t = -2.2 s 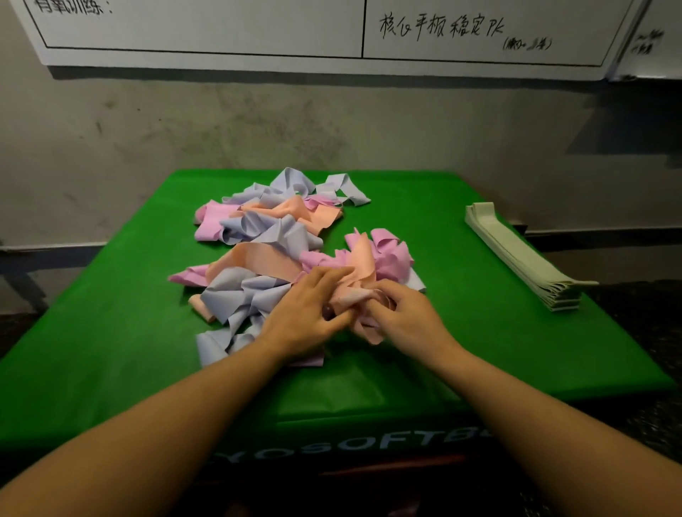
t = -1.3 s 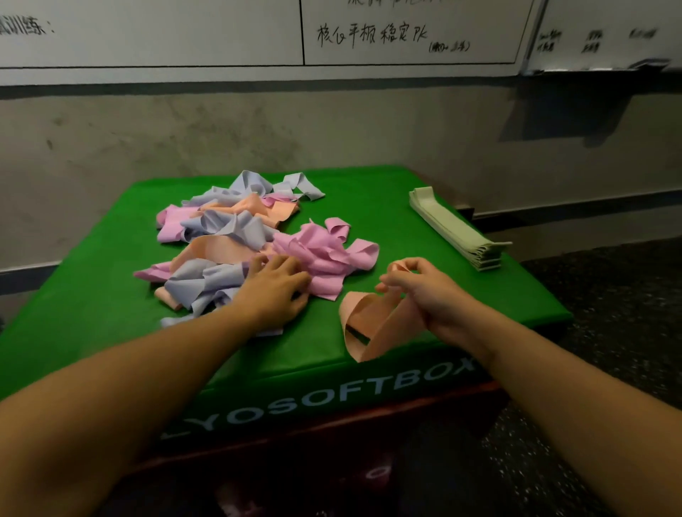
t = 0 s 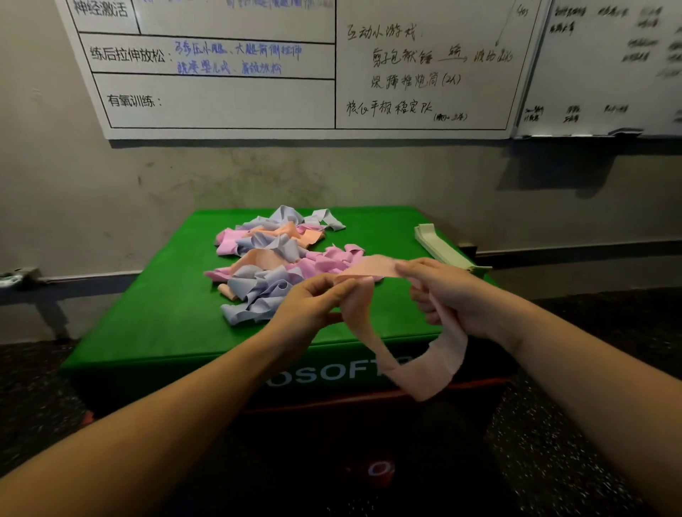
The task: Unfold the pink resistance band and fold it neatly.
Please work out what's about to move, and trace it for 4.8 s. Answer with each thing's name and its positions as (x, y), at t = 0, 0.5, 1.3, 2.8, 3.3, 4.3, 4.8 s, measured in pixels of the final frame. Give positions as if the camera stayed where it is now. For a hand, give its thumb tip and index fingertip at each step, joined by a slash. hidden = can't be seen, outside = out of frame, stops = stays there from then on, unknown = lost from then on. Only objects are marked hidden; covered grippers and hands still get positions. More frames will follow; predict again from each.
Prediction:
peach-pink resistance band: (405, 325) (365, 328) (386, 354) (377, 304) (353, 300) (366, 289) (368, 301)
left hand: (354, 286)/(359, 290) (350, 259)/(369, 267) (367, 287)/(379, 295) (352, 266)/(362, 261) (310, 259)/(323, 253) (327, 263)/(340, 262) (329, 270)/(341, 266)
right hand: (395, 265)/(391, 277) (392, 288)/(384, 286) (396, 273)/(389, 266) (388, 293)/(397, 282) (390, 315)/(394, 324) (427, 302)/(411, 297) (433, 306)/(433, 298)

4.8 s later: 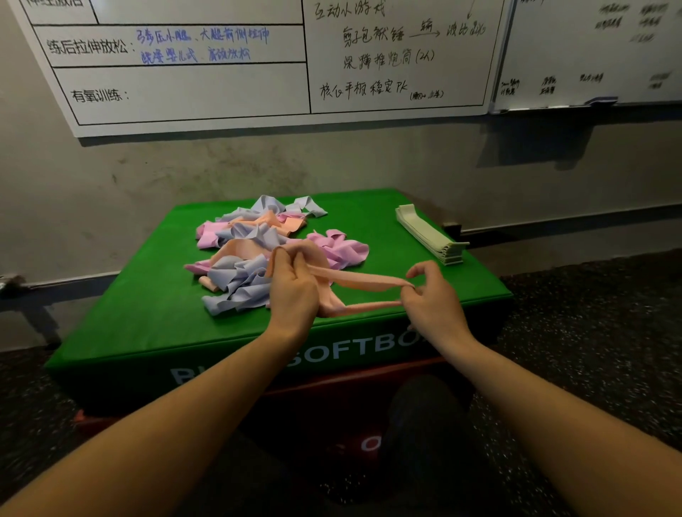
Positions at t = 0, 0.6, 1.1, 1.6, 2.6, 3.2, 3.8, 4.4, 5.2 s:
peach-pink resistance band: (341, 281) (342, 284) (350, 285) (362, 272) (396, 264) (380, 249) stops
peach-pink resistance band: (238, 249) (238, 249) (238, 249) (238, 249) (238, 249) (238, 249) (231, 254) (251, 242) (316, 257)
left hand: (299, 253)/(310, 249) (289, 262)/(301, 255) (297, 258)/(311, 255) (328, 259)/(322, 246) (374, 234)/(369, 221) (306, 251)/(309, 246) (254, 265)/(254, 261) (263, 267)/(243, 239) (276, 276)/(255, 287)
right hand: (403, 282)/(404, 275) (388, 285)/(368, 283) (392, 297)/(410, 286) (412, 317)/(404, 288) (406, 292)/(405, 290) (359, 261)/(353, 256) (251, 246)/(236, 237) (261, 237)/(267, 244) (326, 240)/(320, 242)

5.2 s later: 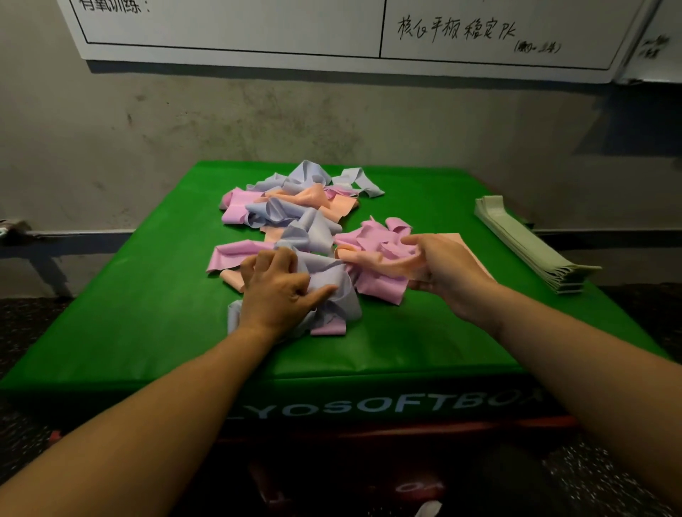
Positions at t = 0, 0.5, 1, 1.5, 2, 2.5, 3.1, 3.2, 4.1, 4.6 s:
peach-pink resistance band: (384, 261) (395, 314) (411, 325) (436, 317) (384, 378) (413, 413) (437, 371) (442, 361) (401, 358) (421, 368)
left hand: (329, 285)/(297, 294) (329, 287)/(334, 270) (390, 309)/(384, 283) (404, 297)/(417, 304) (445, 314)/(448, 336) (441, 326)/(421, 342) (447, 345)/(466, 359) (443, 319)/(489, 349) (351, 305)/(359, 312) (390, 331)/(420, 356)
right hand: (410, 244)/(398, 244) (401, 299)/(399, 301) (432, 306)/(418, 299) (471, 280)/(478, 277) (477, 368)/(461, 320) (477, 404)/(462, 399) (522, 362)/(515, 344) (514, 333)/(520, 330) (469, 414)/(461, 415) (501, 400)/(480, 394)

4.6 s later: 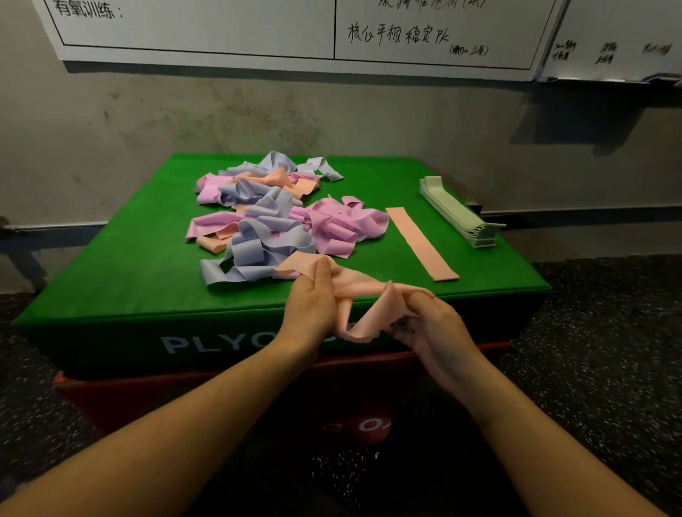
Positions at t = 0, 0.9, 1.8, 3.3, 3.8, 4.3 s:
peach-pink resistance band: (354, 293) (346, 290) (347, 272) (348, 279) (373, 261) (378, 242)
left hand: (322, 255)/(343, 272) (304, 242)/(319, 250) (296, 234)/(307, 238) (295, 231)/(307, 235) (340, 215)/(347, 218) (363, 189)/(348, 185)
right hand: (399, 298)/(383, 293) (393, 321)/(408, 305) (392, 303)/(399, 284) (408, 291)/(410, 284) (424, 271)/(438, 274) (444, 269)/(450, 278)

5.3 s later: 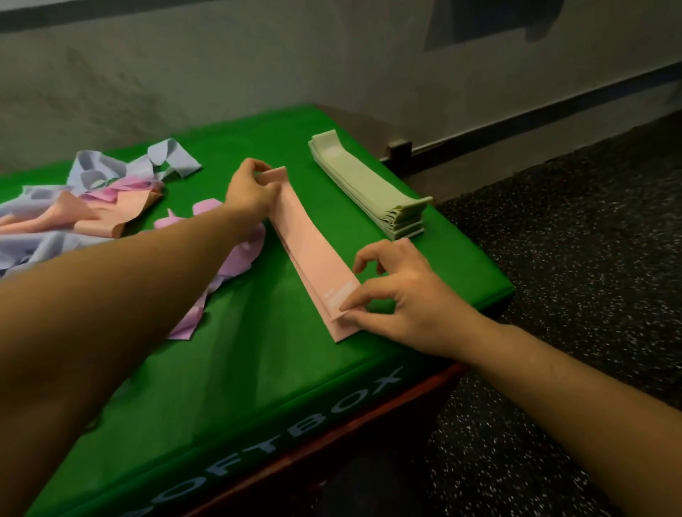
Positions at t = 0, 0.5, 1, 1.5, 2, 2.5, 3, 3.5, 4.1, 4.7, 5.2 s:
peach-pink resistance band: (312, 254) (313, 266) (270, 228) stops
peach-pink resistance band: (123, 211) (123, 211) (123, 211) (123, 211) (123, 211) (107, 222) (104, 261) (115, 290) (139, 341) (138, 470) (148, 508)
left hand: (274, 182)/(267, 170) (267, 188)/(265, 169) (72, 265)/(81, 255) outside outside/(6, 290) (5, 338)/outside (20, 341)/(13, 293) (67, 363)/outside (6, 356)/(4, 368) outside unknown
right hand: (344, 315)/(343, 307) (338, 311)/(328, 298) (194, 320)/(185, 323) (37, 315)/(12, 320) (39, 235)/(16, 229) (69, 251)/(91, 249) (43, 249)/(17, 253) (14, 298)/(0, 291) outside outside outside/(23, 445)

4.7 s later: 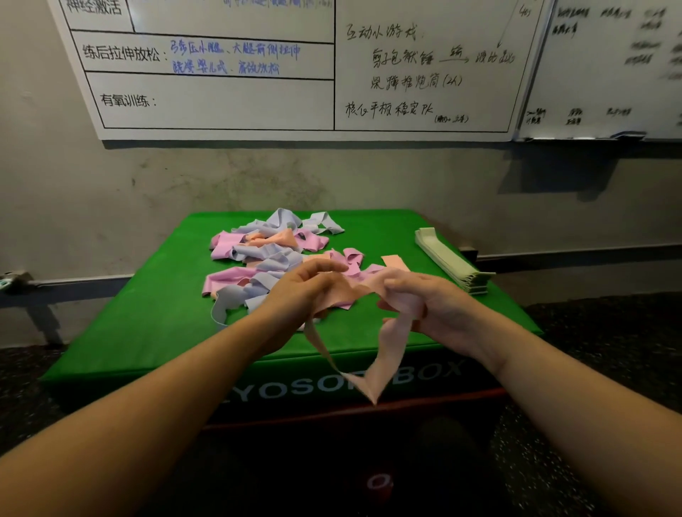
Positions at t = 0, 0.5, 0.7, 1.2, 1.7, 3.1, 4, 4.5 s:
peach-pink resistance band: (368, 325) (382, 328) (390, 334) (373, 312) (350, 342) (367, 351) (400, 300) (405, 273)
left hand: (336, 277)/(350, 268) (357, 280)/(354, 286) (356, 276)/(363, 274) (354, 278)/(363, 277) (356, 275)/(364, 271) (373, 291)/(359, 276) (394, 247)/(396, 242) (387, 231)/(392, 224)
right hand: (384, 287)/(370, 283) (391, 288)/(388, 276) (382, 270)/(383, 266) (394, 281)/(386, 277) (388, 268)/(367, 285) (377, 288)/(375, 278) (406, 315)/(404, 308) (446, 309)/(450, 298)

